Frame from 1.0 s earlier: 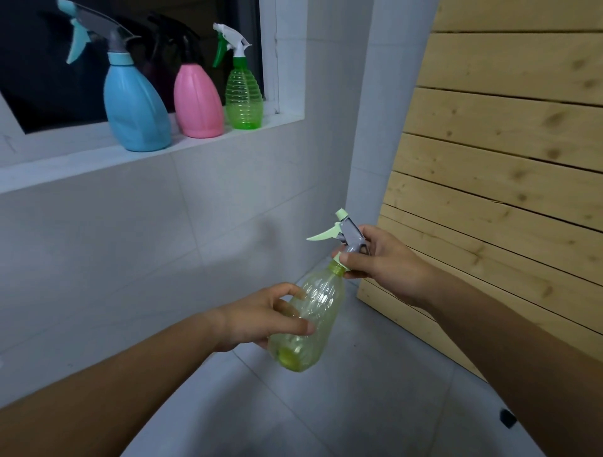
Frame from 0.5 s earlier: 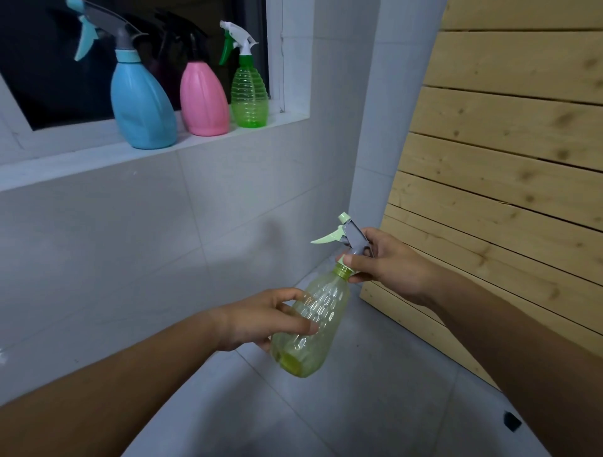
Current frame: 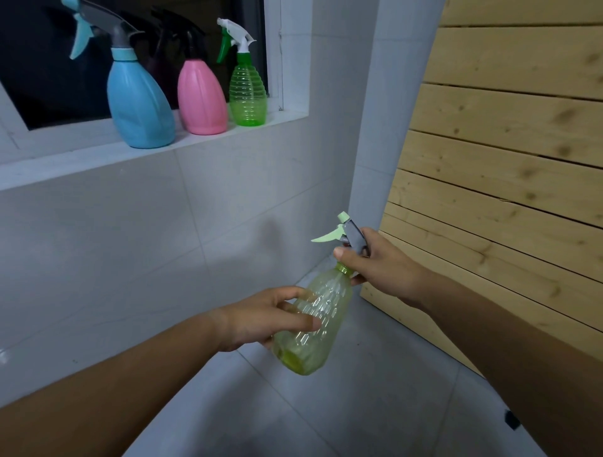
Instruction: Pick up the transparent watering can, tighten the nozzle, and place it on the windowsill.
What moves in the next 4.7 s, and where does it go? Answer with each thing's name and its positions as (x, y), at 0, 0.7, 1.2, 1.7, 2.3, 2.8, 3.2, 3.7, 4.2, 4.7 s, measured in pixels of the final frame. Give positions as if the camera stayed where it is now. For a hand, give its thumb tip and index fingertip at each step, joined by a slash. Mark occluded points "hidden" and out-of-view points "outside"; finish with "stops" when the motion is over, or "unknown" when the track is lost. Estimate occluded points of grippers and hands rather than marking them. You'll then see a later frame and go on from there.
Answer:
transparent yellow-green spray bottle: (320, 306) (316, 304) (315, 297) (317, 296) (316, 280) (312, 275) (261, 216) (63, 102) (24, 84) (31, 84)
left hand: (320, 323)/(324, 304) (319, 320)/(318, 302) (323, 322)/(315, 297) (318, 299)/(324, 296) (320, 284)/(327, 284) (326, 280)/(316, 274) (257, 217)/(262, 222) (59, 115)/(69, 105) (12, 86)/(18, 80) (29, 98)/(28, 85)
right hand: (335, 248)/(338, 242) (331, 250)/(330, 241) (330, 244)/(329, 239) (331, 242)/(320, 237) (333, 223)/(321, 218) (328, 221)/(321, 220) (276, 246)/(273, 222) (75, 136)/(83, 85) (38, 114)/(45, 68) (42, 123)/(66, 78)

